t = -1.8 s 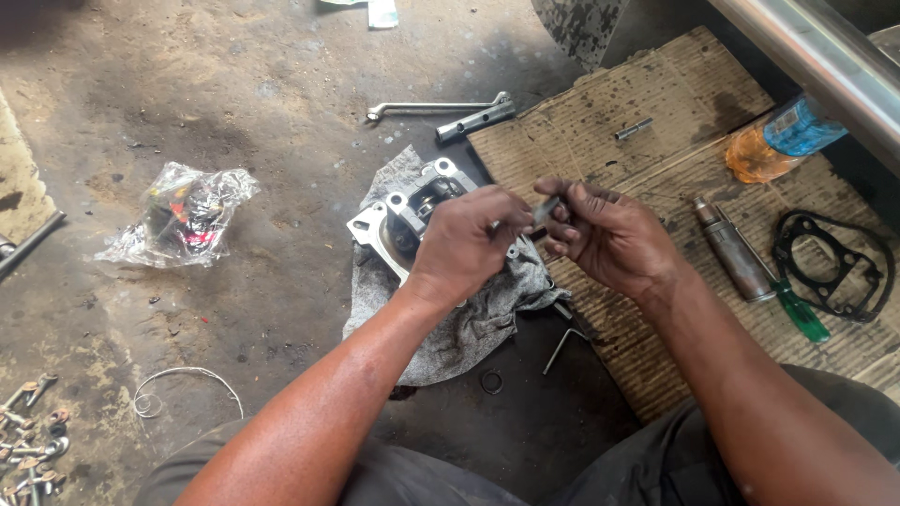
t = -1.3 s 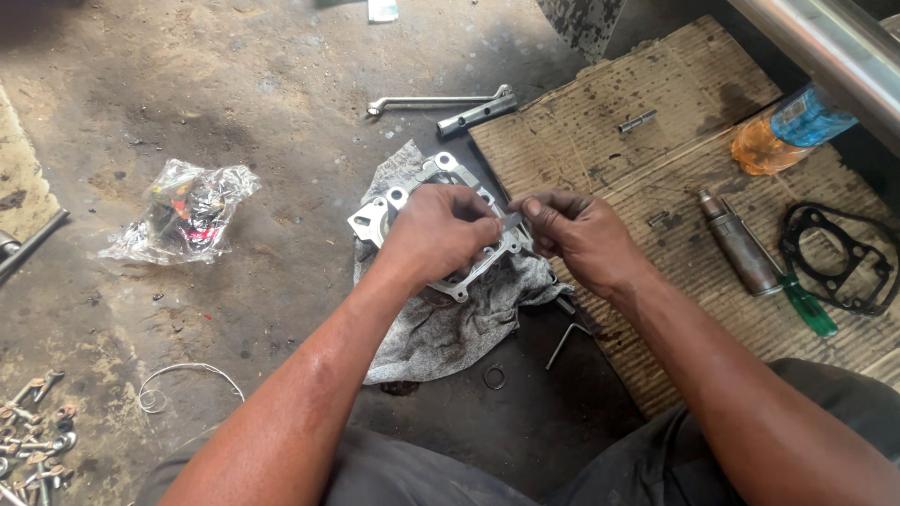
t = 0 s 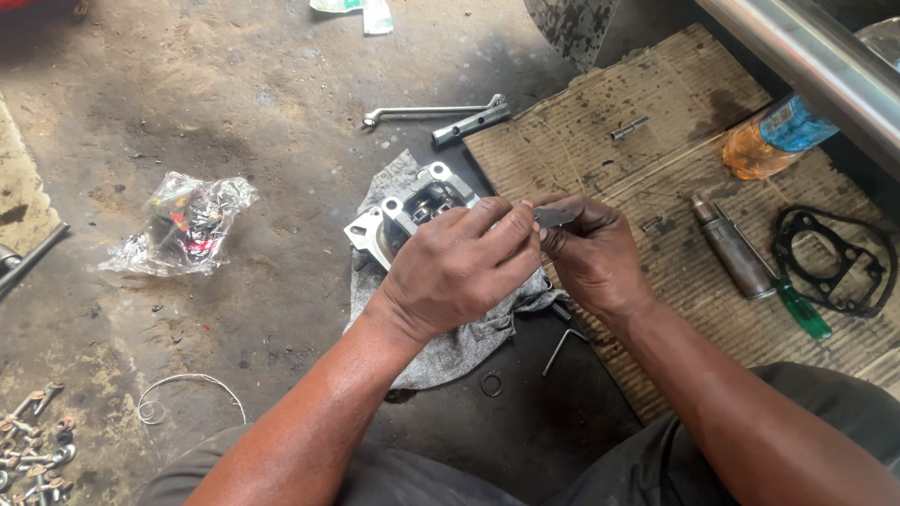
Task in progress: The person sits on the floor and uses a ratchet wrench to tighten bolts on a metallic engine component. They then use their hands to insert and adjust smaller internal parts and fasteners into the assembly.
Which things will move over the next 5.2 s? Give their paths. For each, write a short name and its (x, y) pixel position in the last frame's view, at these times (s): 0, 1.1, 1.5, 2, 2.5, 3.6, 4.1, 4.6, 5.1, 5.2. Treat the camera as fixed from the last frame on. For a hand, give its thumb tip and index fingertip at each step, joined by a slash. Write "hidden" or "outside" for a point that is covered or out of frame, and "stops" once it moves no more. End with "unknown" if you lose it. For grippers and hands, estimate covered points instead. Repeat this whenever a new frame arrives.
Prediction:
aluminium engine cylinder head: (422, 225) (422, 225) (422, 225) (422, 225) (422, 225) (433, 240) stops
small dark metal rocker arm: (551, 216) (507, 218) (502, 217) (490, 241) (492, 248) (463, 240) hidden hidden hidden hidden
left hand: (521, 247)/(529, 232) (495, 224)/(496, 211) (496, 211)/(498, 205) (480, 243)/(483, 229) (472, 252)/(482, 242) (448, 258)/(457, 223) (453, 249)/(456, 223) (455, 256)/(479, 229) stops
right hand: (538, 230)/(539, 216) (527, 222)/(526, 211) (512, 235)/(508, 223) (483, 260)/(491, 221) (481, 260)/(491, 227) (471, 237)/(475, 232) (473, 238)/(478, 235) (475, 240)/(490, 230) stops

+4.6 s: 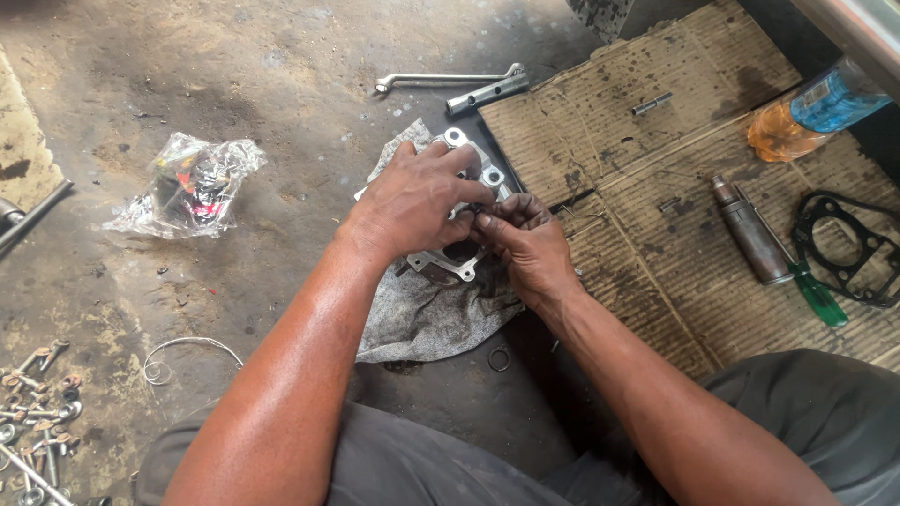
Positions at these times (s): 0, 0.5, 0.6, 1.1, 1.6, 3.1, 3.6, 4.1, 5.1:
green-handled screwdriver: (803, 277) (803, 277) (803, 277) (803, 277) (803, 277) (803, 277) (803, 265) (578, 288) (665, 293)
left hand: (465, 231)/(490, 205) (463, 231)/(488, 201) (462, 230)/(488, 200) (460, 231)/(488, 197) (462, 225)/(486, 196) (461, 218)/(483, 191) (465, 216)/(488, 195) (471, 213)/(491, 197) (467, 226)/(481, 206)
right hand: (486, 216)/(501, 206) (483, 214)/(503, 206) (484, 212)/(506, 206) (480, 214)/(503, 212) (480, 207)/(492, 206) (521, 205)/(541, 221) (772, 290)/(812, 264) (604, 311)/(616, 291) (662, 178)/(699, 198)

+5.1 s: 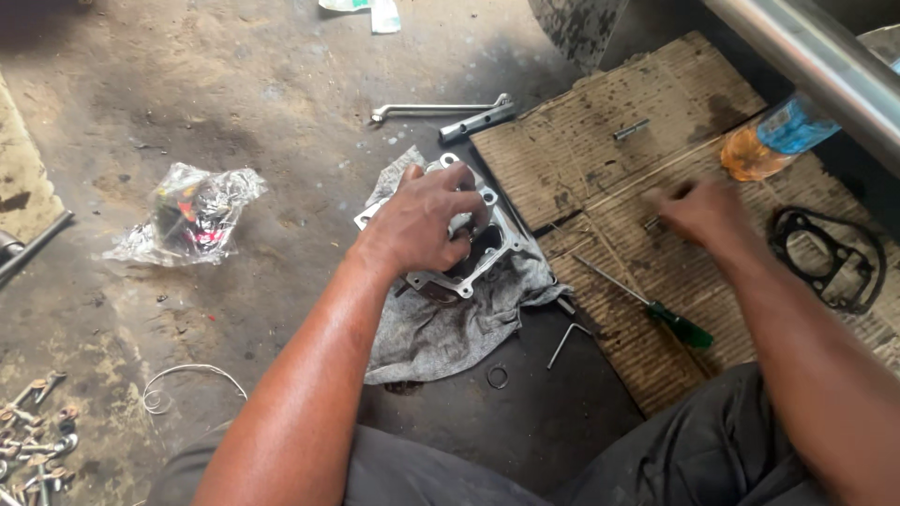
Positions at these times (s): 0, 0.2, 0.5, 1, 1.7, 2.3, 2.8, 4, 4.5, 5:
short steel pin: (652, 222) (620, 225) (571, 229) (483, 237) (482, 232) hidden hidden hidden hidden hidden
right hand: (645, 197)/(680, 215) (633, 213)/(651, 225) (531, 237)/(529, 232) (489, 244)/(489, 241) (492, 237)/(488, 240) (487, 228)/(484, 233) (480, 232)/(486, 226) (496, 219)/(482, 259) (484, 235)/(489, 250) (485, 236)/(497, 233)

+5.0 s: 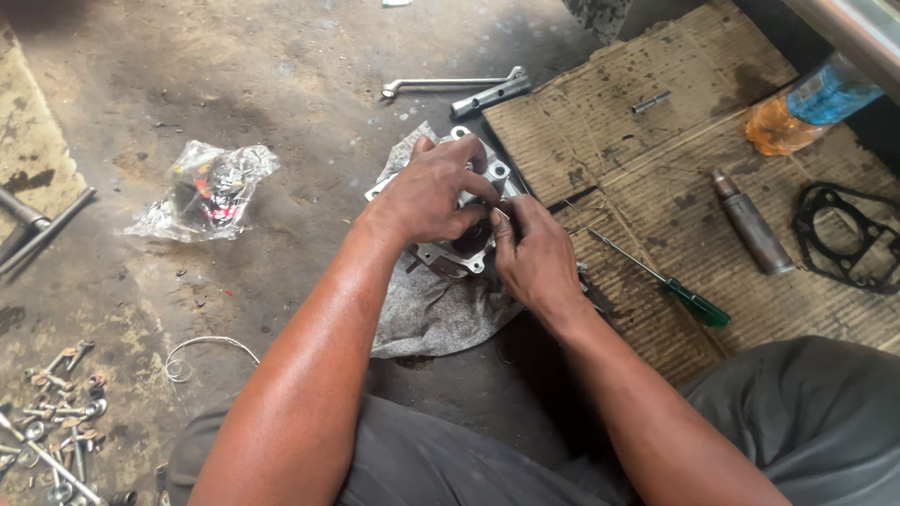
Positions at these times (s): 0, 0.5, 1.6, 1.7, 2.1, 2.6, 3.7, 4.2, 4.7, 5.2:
right hand: (496, 213)/(509, 211) (499, 200)/(494, 232) (488, 213)/(478, 237) (489, 215)/(482, 236) (491, 215)/(490, 237) (496, 214)/(504, 241) (502, 207)/(504, 227) stops

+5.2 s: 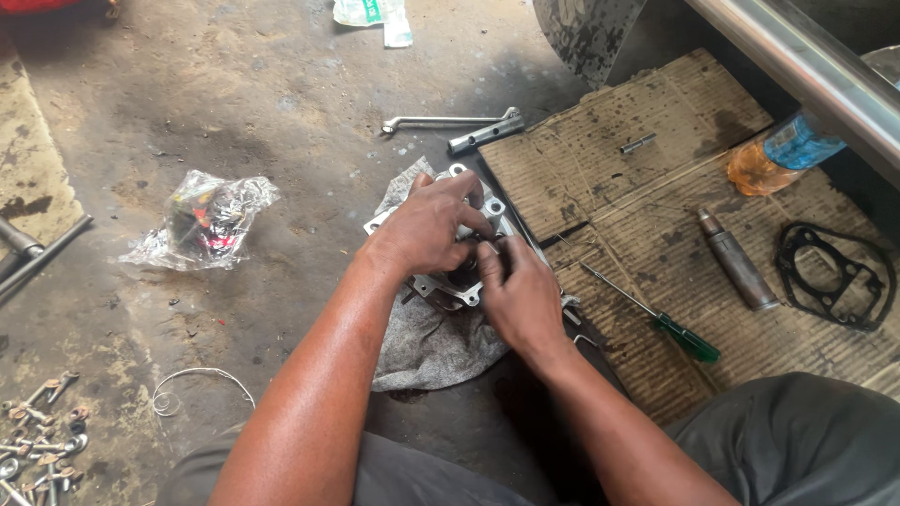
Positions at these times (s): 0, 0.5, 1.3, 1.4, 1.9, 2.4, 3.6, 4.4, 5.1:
thick cylindrical steel punch: (737, 260) (737, 260) (737, 260) (737, 260) (681, 259) (633, 259) (529, 287) stops
left hand: (471, 252)/(485, 237) (472, 251)/(487, 238) (472, 251)/(486, 238) (471, 253)/(487, 236) (468, 249)/(483, 239) (470, 247)/(487, 237) (475, 248)/(488, 235) (466, 258)/(497, 190) (462, 245)/(500, 216)
right hand: (490, 245)/(500, 256) (493, 237)/(481, 259) (472, 255)/(489, 253) (476, 246)/(489, 252) (641, 231)/(675, 236) (633, 279)/(646, 244) (532, 309)/(546, 315) (527, 293)/(551, 277) (527, 312)/(532, 252)

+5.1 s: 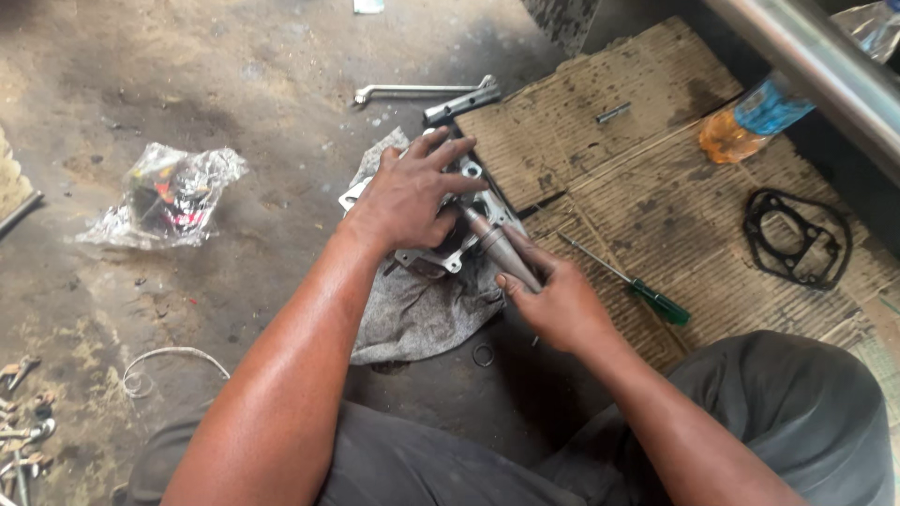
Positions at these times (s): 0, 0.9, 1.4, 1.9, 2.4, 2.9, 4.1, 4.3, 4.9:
aluminium engine cylinder head: (432, 207) (431, 204) (430, 204) (432, 204) (429, 204) (431, 204) (421, 182) (396, 142) (418, 194)
thick cylindrical steel punch: (506, 253) (511, 245) (512, 242) (514, 242) (527, 252) (514, 239) (644, 247) (639, 264) (641, 246)
left hand: (441, 219)/(479, 189) (444, 215)/(482, 174) (442, 215)/(471, 186) (440, 217)/(476, 186) (440, 215)/(488, 144) (443, 212)/(488, 149) (412, 148)/(351, 121) (315, 126)/(346, 123) (416, 156)/(379, 161)
right hand: (507, 284)/(511, 224) (513, 281)/(509, 220) (520, 272)/(510, 218) (519, 261)/(541, 241) (516, 236)/(511, 254) (500, 250)/(530, 254) (646, 267)/(665, 261) (626, 279)/(649, 263) (616, 217)/(642, 197)

